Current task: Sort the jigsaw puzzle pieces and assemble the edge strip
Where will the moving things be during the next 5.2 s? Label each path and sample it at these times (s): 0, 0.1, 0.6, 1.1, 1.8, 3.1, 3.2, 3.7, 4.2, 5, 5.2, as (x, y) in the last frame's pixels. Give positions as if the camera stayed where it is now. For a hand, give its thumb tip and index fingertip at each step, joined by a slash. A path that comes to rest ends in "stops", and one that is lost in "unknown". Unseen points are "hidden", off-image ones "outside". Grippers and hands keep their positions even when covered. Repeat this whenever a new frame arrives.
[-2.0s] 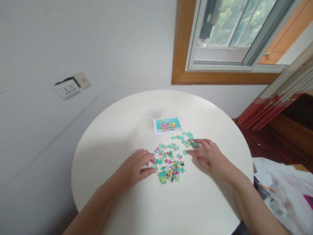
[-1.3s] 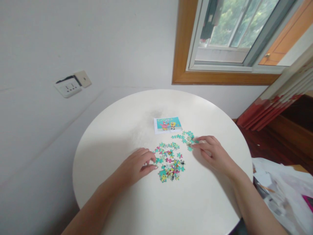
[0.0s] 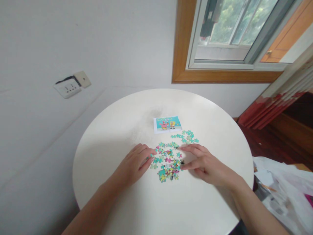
teal puzzle piece: (181, 167) (182, 167) (188, 160) (185, 148) (183, 145) (182, 145) (182, 145) (182, 145) (182, 145) hidden hidden
left hand: (151, 158)/(155, 155) (151, 158)/(155, 155) (151, 158)/(155, 156) (151, 158)/(155, 156) (151, 158)/(155, 156) (149, 157)/(154, 155) (149, 157)/(154, 156) (147, 158)/(153, 155) (149, 161)/(151, 160) stops
right hand: (195, 168)/(181, 172) (195, 169)/(181, 172) (203, 162)/(190, 162) (200, 159)/(187, 149) (193, 157)/(183, 145) (193, 149)/(181, 145) (193, 149)/(182, 146) (192, 149)/(181, 147) (192, 150)/(181, 147) (185, 156)/(174, 153) (169, 163)/(161, 163)

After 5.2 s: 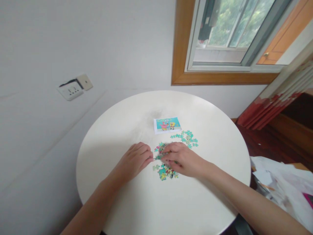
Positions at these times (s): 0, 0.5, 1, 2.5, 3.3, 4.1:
green patterned puzzle piece: (159, 157) (159, 157) (160, 158) (167, 163) hidden (164, 153)
left hand: (152, 158)/(152, 159) (155, 157)/(153, 161) (157, 158)/(154, 160) (164, 158)/(161, 170) (150, 148)/(153, 149) (160, 155)/(162, 155)
right hand: (169, 162)/(161, 162) (160, 159)/(158, 159) (164, 158)/(162, 158) (168, 162)/(166, 163) (162, 161)/(162, 162) (166, 154)/(163, 154)

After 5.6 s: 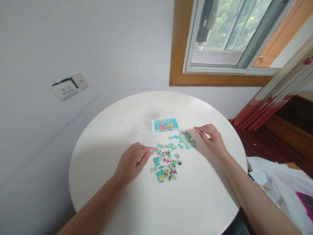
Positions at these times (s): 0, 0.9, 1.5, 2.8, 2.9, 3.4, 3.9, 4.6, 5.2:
left hand: (150, 152)/(154, 151) (153, 145)/(158, 143) (150, 156)/(155, 158) (157, 162)/(157, 162) (158, 162)/(158, 161) (158, 161)/(157, 163) (158, 159)/(156, 161) (156, 159)/(157, 158) (155, 158)/(156, 157)
right hand: (198, 132)/(193, 130) (197, 137)/(192, 135) (189, 149)/(180, 148) (186, 153)/(177, 153) (186, 153)/(177, 153) (179, 157)/(171, 156) (163, 159)/(160, 159) (186, 137)/(184, 139) (189, 136)/(188, 137)

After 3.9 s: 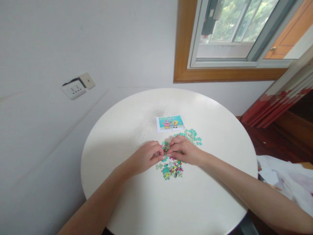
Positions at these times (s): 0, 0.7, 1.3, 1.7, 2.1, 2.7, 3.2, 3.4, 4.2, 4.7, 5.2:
left hand: (164, 157)/(161, 158) (162, 157)/(163, 155) (161, 156)/(162, 154) (159, 152)/(164, 152) (160, 156)/(163, 153) (154, 146)/(156, 148) (153, 146)/(157, 148) (154, 147)/(157, 149) (154, 148)/(158, 150) (160, 173)/(164, 165) (162, 171)/(164, 166)
right hand: (168, 156)/(166, 157) (191, 135)/(190, 137) (195, 133)/(194, 135) (196, 130)/(194, 132) (190, 137)/(187, 139) (193, 133)/(190, 136) (195, 130)/(193, 133) stops

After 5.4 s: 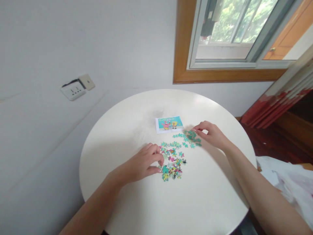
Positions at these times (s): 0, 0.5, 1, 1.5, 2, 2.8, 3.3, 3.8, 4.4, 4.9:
pale green puzzle piece: (158, 168) (158, 168) (158, 168) (158, 168) (158, 167) (169, 147) (175, 146) (194, 134) hidden hidden
left hand: (162, 171)/(162, 167) (162, 170)/(160, 167) (159, 167)/(160, 166) (159, 165)/(159, 163) (159, 169)/(158, 164) (167, 146)/(164, 151) (173, 146)/(172, 152) (155, 133)/(156, 136) (156, 137)/(160, 137) (167, 168)/(166, 164)
right hand: (195, 130)/(192, 133) (195, 130)/(192, 133) (195, 130)/(192, 133) (194, 131)/(191, 134) (194, 131)/(192, 134) (181, 147)/(177, 148) (176, 149)/(177, 151) (195, 133)/(194, 134) (194, 136)/(191, 137) (189, 136)/(184, 137)

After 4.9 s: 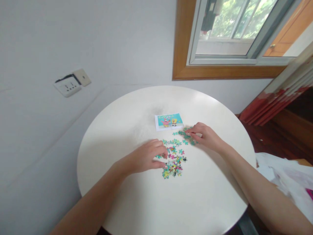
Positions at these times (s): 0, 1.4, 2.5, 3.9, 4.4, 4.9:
teal puzzle piece with dark spot: (166, 165) (175, 152) (194, 132) hidden hidden hidden
left hand: (167, 166)/(166, 161) (170, 155)/(169, 162) (157, 138)/(158, 141) (153, 140)/(158, 141) (155, 141)/(159, 143) (151, 147)/(156, 148)
right hand: (190, 134)/(184, 134) (177, 153)/(175, 157) (193, 130)/(195, 133) (181, 143)/(176, 140) (179, 146)/(175, 141) (178, 149)/(175, 145)

